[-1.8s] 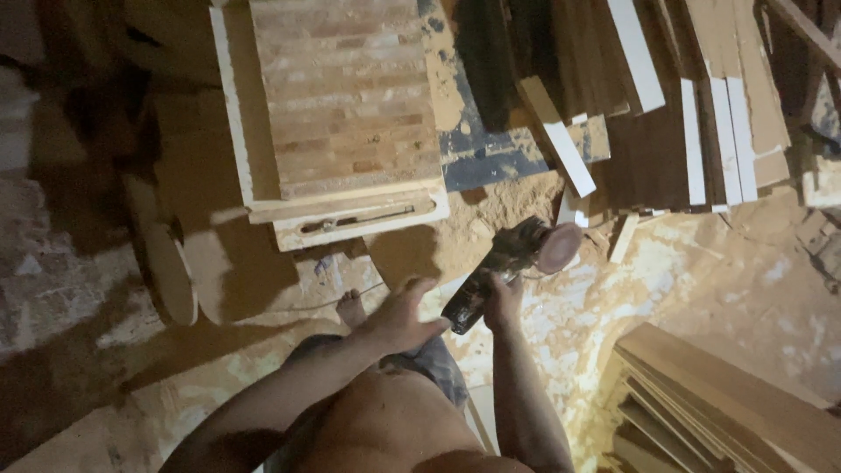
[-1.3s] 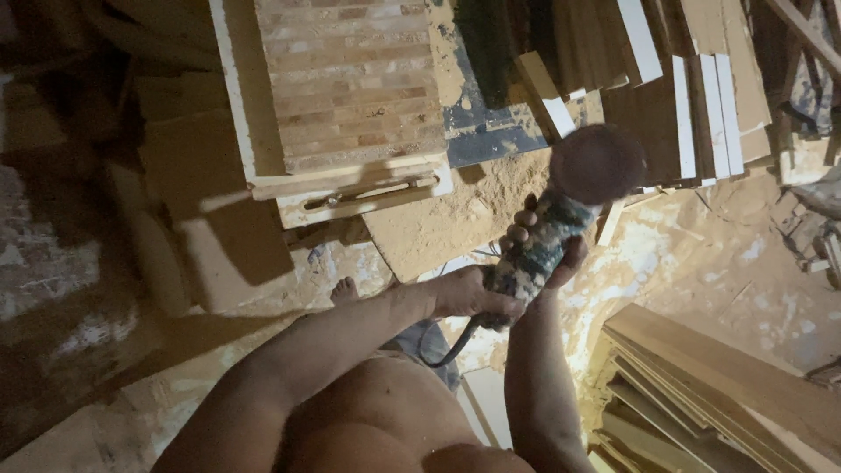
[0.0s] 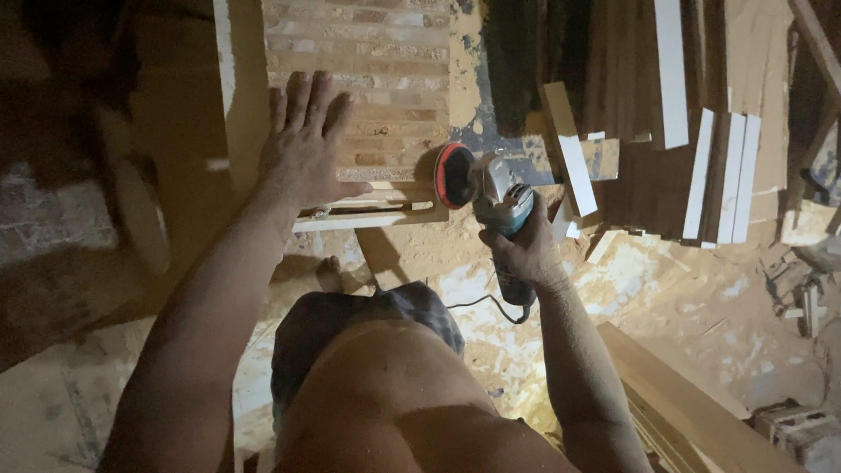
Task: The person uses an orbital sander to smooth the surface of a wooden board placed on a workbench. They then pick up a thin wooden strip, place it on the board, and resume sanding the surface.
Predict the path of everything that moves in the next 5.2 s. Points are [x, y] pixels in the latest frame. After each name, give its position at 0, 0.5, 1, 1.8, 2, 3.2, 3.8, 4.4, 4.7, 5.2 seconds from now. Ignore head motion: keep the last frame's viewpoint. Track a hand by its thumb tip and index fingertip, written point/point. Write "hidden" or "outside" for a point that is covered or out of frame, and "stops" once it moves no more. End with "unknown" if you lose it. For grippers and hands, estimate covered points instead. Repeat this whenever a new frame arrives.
corded handheld sander with red disc: [505, 213] [505, 157] [508, 83] [511, 35] [507, 94] [508, 102] outside [497, 108] [493, 49] outside
left hand: [367, 193]/[348, 94] [366, 191]/[346, 93] [364, 194]/[351, 102] [365, 193]/[350, 99] [365, 191]/[351, 100] [366, 189]/[352, 100] [364, 190]/[349, 94] [367, 187]/[338, 91] [363, 182]/[337, 90] [340, 126]/[339, 80]
right hand: [487, 232]/[517, 200] [489, 177]/[521, 140] [496, 103]/[524, 65] [497, 51]/[521, 20] [492, 115]/[521, 73] [482, 118]/[526, 85] [490, 9]/outside [481, 144]/[519, 82] [485, 88]/[517, 27] outside

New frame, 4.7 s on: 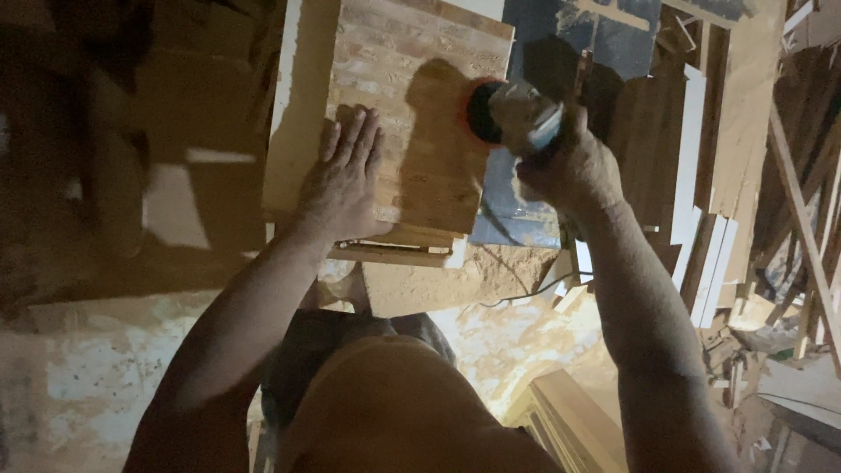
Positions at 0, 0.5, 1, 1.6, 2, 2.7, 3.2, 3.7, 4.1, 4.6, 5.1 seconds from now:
corded handheld sander with red disc: [539, 134] [556, 56] [511, 72] [503, 100] [506, 39] outside [490, 26] [500, 56] [403, 38] [483, 70] [449, 72]
left hand: [385, 222]/[382, 134] [377, 168]/[386, 127] [369, 172]/[379, 130] [376, 177]/[384, 137] [404, 234]/[386, 138] [376, 175]/[386, 141] [391, 217]/[388, 140] [396, 231]/[387, 138] [392, 233]/[385, 140] [390, 230]/[382, 136] [380, 188]/[389, 140]
right hand: [524, 166]/[564, 121] [532, 64]/[592, 29] [500, 111]/[540, 62] [482, 139]/[530, 95] [488, 81]/[533, 23] [401, 33]/outside [472, 72]/[518, 4] [483, 93]/[526, 50] [408, 85]/[433, 31] [478, 110]/[515, 68] [443, 110]/[479, 67]

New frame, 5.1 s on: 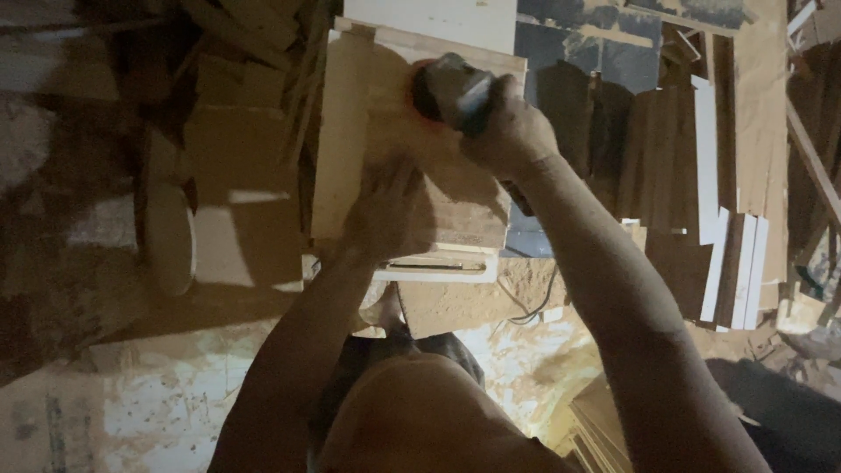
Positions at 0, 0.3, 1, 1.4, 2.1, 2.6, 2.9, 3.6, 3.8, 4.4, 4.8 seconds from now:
corded handheld sander with red disc: [472, 104] [410, 85] [543, 134] [489, 136] [428, 130] [538, 156] [517, 169] [414, 165] [454, 172] [544, 183] [549, 144]
left hand: [414, 212]/[419, 168] [423, 219]/[417, 174] [412, 196]/[412, 174] [393, 236]/[347, 206] [387, 241]/[323, 198] [345, 219]/[321, 193] [359, 223]/[320, 196] [376, 237]/[328, 197] [396, 233]/[322, 196] [376, 234]/[320, 195] [344, 229]/[319, 193]
right hand: [468, 137]/[498, 97] [418, 126]/[436, 76] [514, 159]/[565, 136] [461, 163]/[509, 129] [427, 167]/[453, 124] [515, 182]/[563, 153] [498, 196]/[541, 168] [402, 196]/[438, 158] [444, 199]/[482, 173] [520, 206]/[567, 185] [523, 171]/[572, 144]

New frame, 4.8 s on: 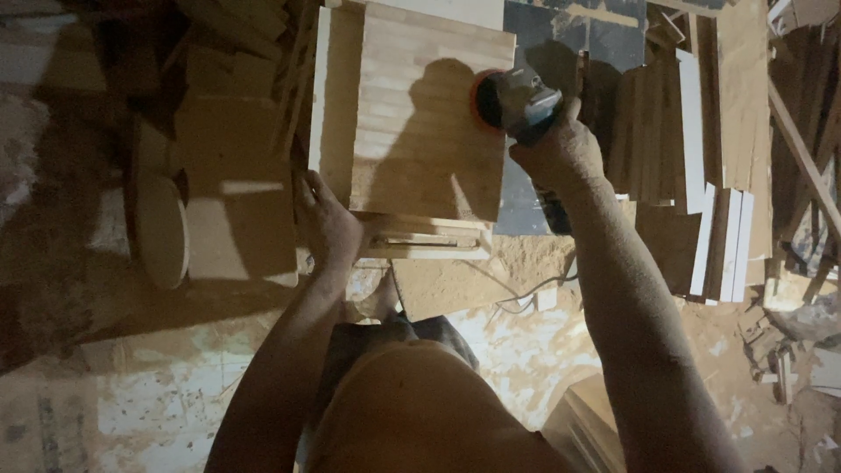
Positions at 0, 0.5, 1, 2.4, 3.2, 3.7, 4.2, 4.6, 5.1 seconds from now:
corded handheld sander with red disc: [537, 116] [526, 50] [418, 24] [520, 183] [446, 193] [406, 191] [503, 213] [522, 229] [459, 217]
left hand: [337, 209]/[311, 171] [397, 211]/[308, 172] [389, 217]/[310, 175] [359, 208]/[306, 167] [395, 214]/[347, 175] [382, 201]/[329, 182] [362, 211]/[318, 179] [357, 213]/[314, 181] [333, 221]/[310, 185]
right hand: [513, 144]/[560, 116] [495, 91]/[551, 45] [409, 67]/[444, 17] [500, 213]/[541, 184] [440, 229]/[468, 186] [398, 229]/[431, 186] [492, 245]/[527, 211] [504, 258]/[547, 223] [451, 249]/[479, 210]

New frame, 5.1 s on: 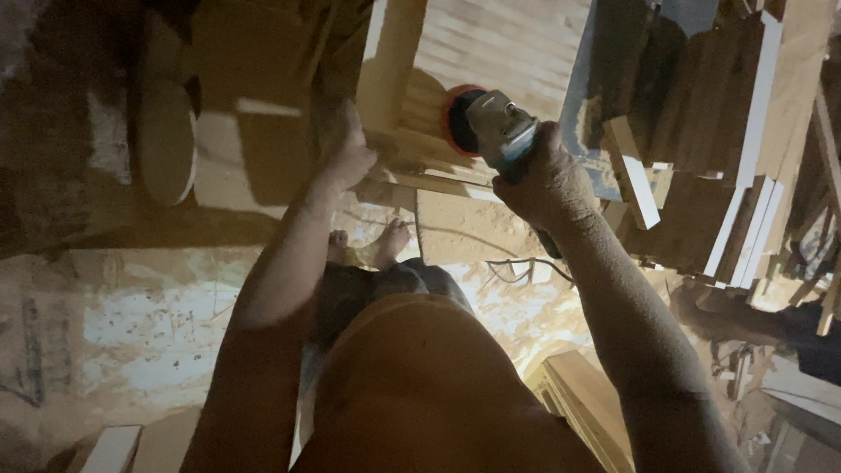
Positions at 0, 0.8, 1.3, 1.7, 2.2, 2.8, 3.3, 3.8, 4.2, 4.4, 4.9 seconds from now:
corded handheld sander with red disc: [515, 147] [463, 132] [534, 159] [569, 175] [588, 143] [478, 89] [558, 115] [583, 118] [497, 52] [487, 31] [609, 71]
left hand: [373, 138]/[353, 94] [405, 128]/[376, 81] [373, 144]/[357, 82] [394, 143]/[356, 79] [385, 146]/[359, 85] [395, 147]/[377, 90] [385, 151]/[368, 98] [375, 147]/[360, 93] [391, 143]/[372, 85] [394, 147]/[388, 151] [382, 148]/[347, 94]
right hand: [499, 180]/[537, 142] [447, 171]/[490, 130] [507, 179]/[558, 159] [543, 200]/[593, 174] [558, 167]/[610, 145] [476, 132]/[505, 89] [531, 146]/[581, 119] [557, 148]/[608, 121] [490, 99]/[524, 56] [480, 80]/[513, 30] [585, 104]/[633, 75]

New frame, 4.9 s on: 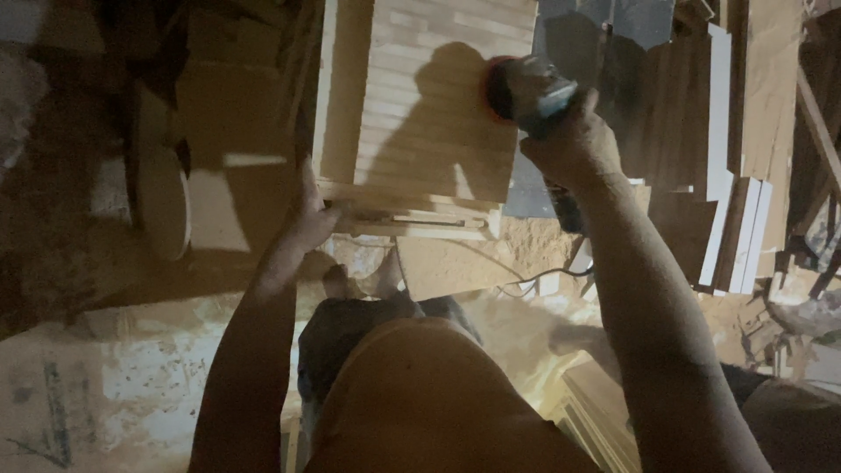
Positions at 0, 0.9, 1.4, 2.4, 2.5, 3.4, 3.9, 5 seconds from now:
corded handheld sander with red disc: [551, 109] [431, 37] [555, 49] outside outside [481, 94] [413, 135] [534, 212]
left hand: [348, 201]/[309, 154] [357, 201]/[330, 147] [350, 201]/[323, 150] [356, 199]/[328, 151] [356, 199]/[331, 154] [360, 207]/[312, 152] [352, 199]/[330, 155] [342, 207]/[310, 156]
right hand: [532, 144]/[575, 110] [425, 83]/[453, 33] [534, 81]/[585, 27] [463, 28]/outside [495, 37]/outside [469, 132]/[503, 91] [415, 173]/[440, 133] [505, 232]/[556, 217]

